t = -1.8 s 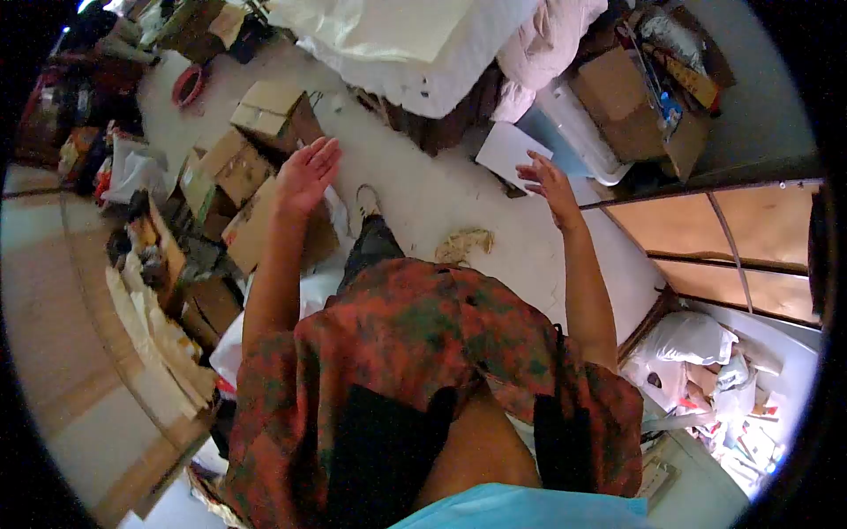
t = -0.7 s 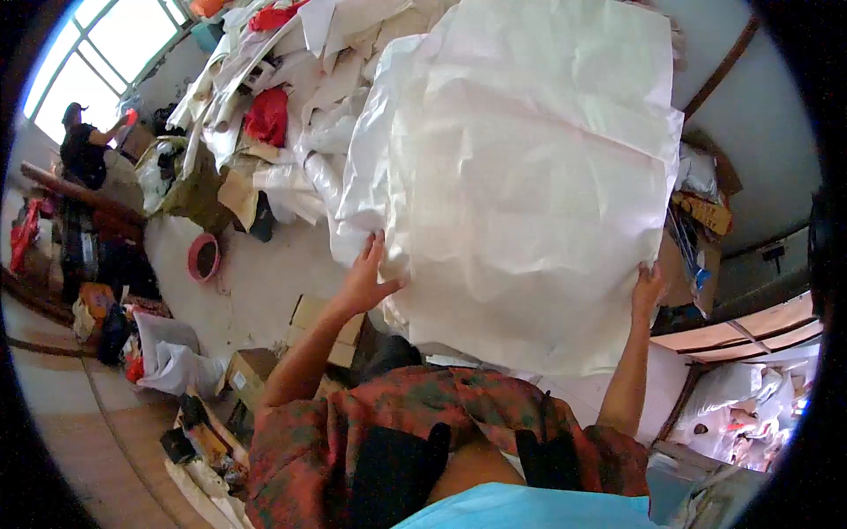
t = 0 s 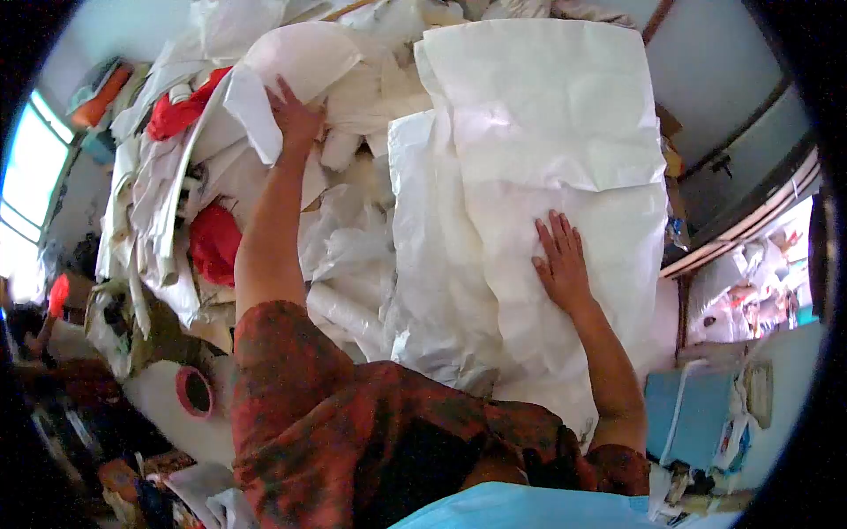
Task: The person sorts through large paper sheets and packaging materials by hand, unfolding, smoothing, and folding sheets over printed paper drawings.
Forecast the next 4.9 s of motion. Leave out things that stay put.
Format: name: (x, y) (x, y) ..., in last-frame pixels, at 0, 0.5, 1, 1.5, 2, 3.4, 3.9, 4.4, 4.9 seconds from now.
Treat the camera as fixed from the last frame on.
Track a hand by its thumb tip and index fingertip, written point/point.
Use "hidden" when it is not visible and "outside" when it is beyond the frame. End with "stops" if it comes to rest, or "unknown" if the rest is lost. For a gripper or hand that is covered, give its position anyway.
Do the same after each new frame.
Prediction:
large crinkled cream paper sheet: (347, 77) (318, 82) (337, 80) (337, 73) (301, 72) (498, 88) (489, 233) (532, 273) (523, 253)
left hand: (318, 101)/(278, 80) (228, 11)/(221, 7) (321, 105)/(270, 88) (297, 85)/(276, 67) (218, 85)/(210, 74) (255, 74)/(238, 80) (419, 149)/(451, 102) (476, 106)/(479, 88) (508, 21)/(496, 14)

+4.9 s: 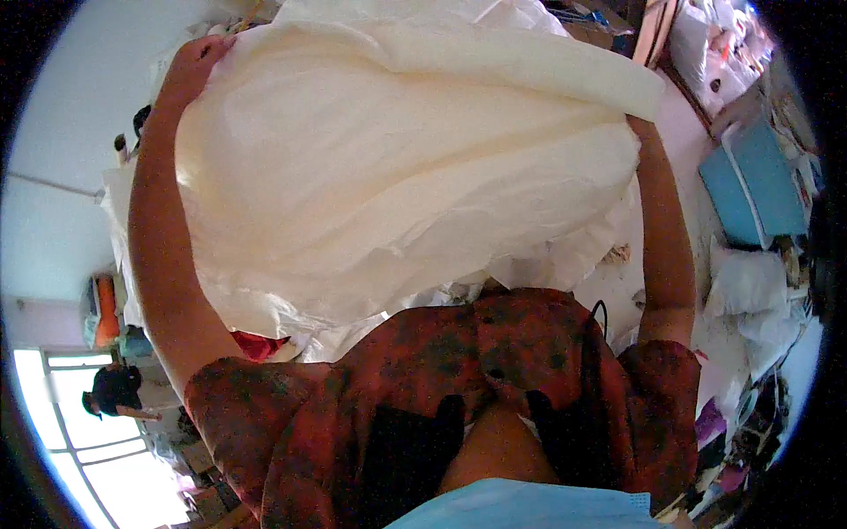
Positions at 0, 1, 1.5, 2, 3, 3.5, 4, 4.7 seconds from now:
large crinkled cream paper sheet: (404, 165) (421, 144) (472, 160) (515, 149) (456, 167) (428, 155) (394, 154) (335, 100)
left hand: (228, 42)/(228, 41) (267, 53)/(270, 56) (346, 66)/(343, 68) (388, 57)/(389, 38) (331, 39)/(327, 33) (303, 41)/(291, 22) (250, 109)/(234, 92) (132, 98)/(141, 112)
right hand: (615, 102)/(614, 85) (608, 59)/(597, 54) (611, 121)/(597, 100) (622, 122)/(618, 123) (608, 131)/(618, 133) (550, 40)/(545, 9) (464, 1)/outside outside

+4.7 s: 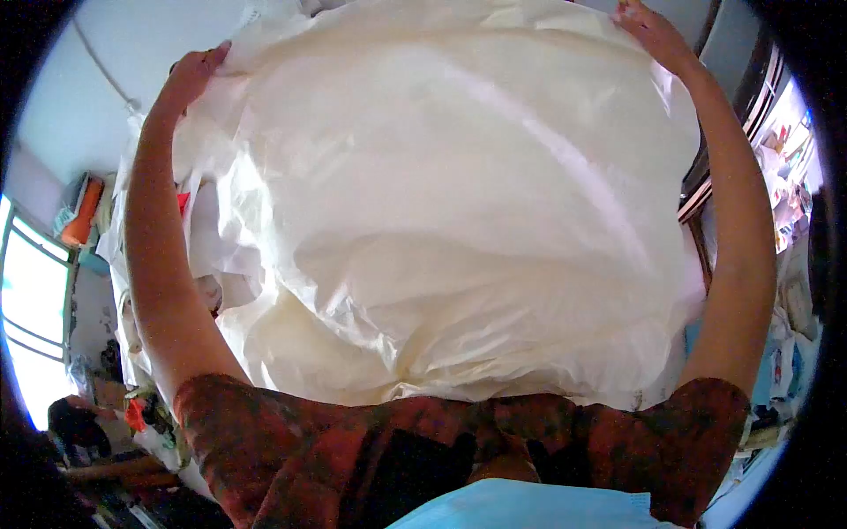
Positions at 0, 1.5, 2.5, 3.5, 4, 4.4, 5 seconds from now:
large crinkled cream paper sheet: (450, 198) (453, 276) (476, 268) (493, 242) (503, 254) (555, 299) (496, 190)
left hand: (227, 45)/(225, 65) (258, 159)/(268, 137) (335, 122)/(347, 84) outside (326, 442)/(353, 394) (254, 279)/(276, 245) unknown
right hand: (619, 24)/(620, 4) (610, 146)/(584, 108) (565, 162)/(555, 108) (735, 168)/(726, 165) (713, 172)/(707, 169) (741, 164)/(732, 161) (575, 346)/(554, 333)

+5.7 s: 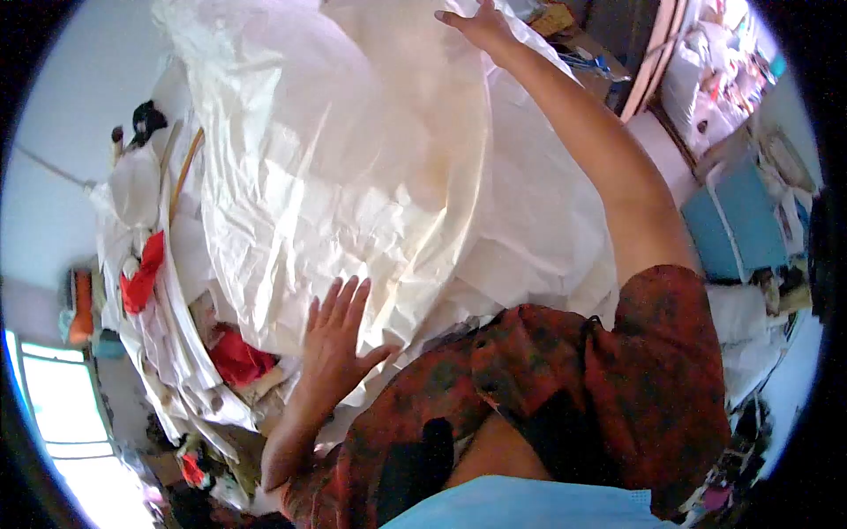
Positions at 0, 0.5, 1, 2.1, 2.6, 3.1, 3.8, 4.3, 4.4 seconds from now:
large crinkled cream paper sheet: (351, 172) (276, 160) (73, 155) (395, 201) (389, 228) (399, 236) (379, 252) (372, 244) (361, 247)

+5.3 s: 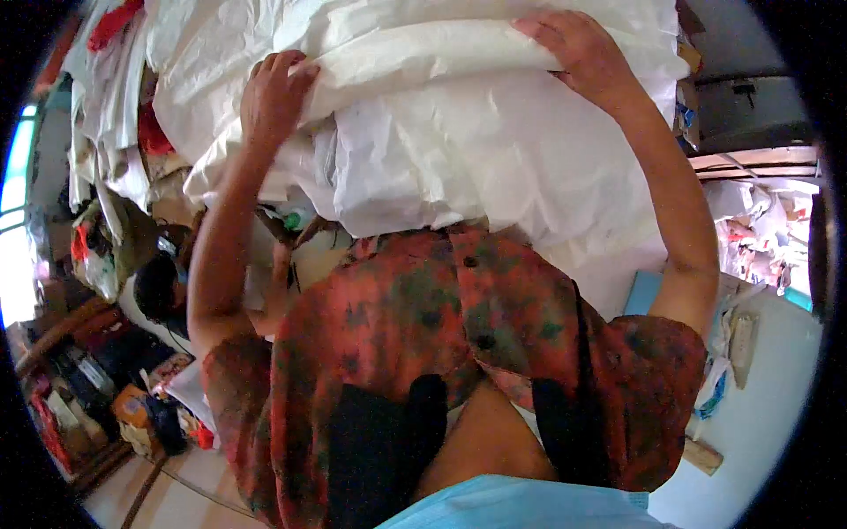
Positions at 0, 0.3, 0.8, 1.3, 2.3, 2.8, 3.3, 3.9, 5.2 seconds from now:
large crinkled cream paper sheet: (404, 46) (413, 22) (424, 17) (432, 10) (418, 10) (437, 11) (479, 42) (493, 23) outside
left hand: (318, 72)/(299, 50) (313, 118)/(307, 94) (339, 120)/(326, 66) (338, 153)/(325, 92) (305, 125)/(299, 103) (326, 103)/(335, 49) (354, 37)/(335, 21) outside unknown
right hand: (539, 51)/(533, 24) (575, 64)/(586, 60) (563, 81)/(544, 37) (555, 33)/(567, 46) (572, 29)/(573, 11) (581, 44)/(565, 32) (613, 89)/(612, 50) (601, 67)/(604, 50) unknown

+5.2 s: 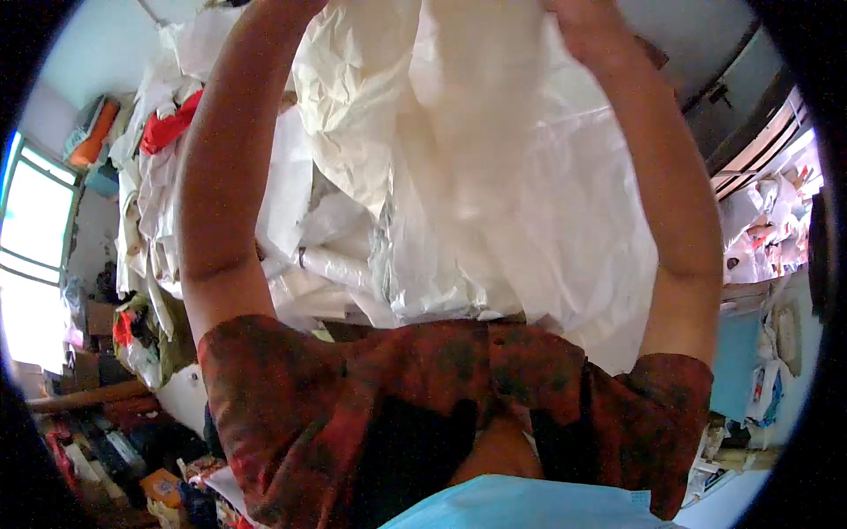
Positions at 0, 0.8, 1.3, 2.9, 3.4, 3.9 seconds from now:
large crinkled cream paper sheet: (417, 106) (374, 20) hidden (741, 319) (770, 345) (786, 361)
left hand: outside (296, 42)/(293, 15) unknown

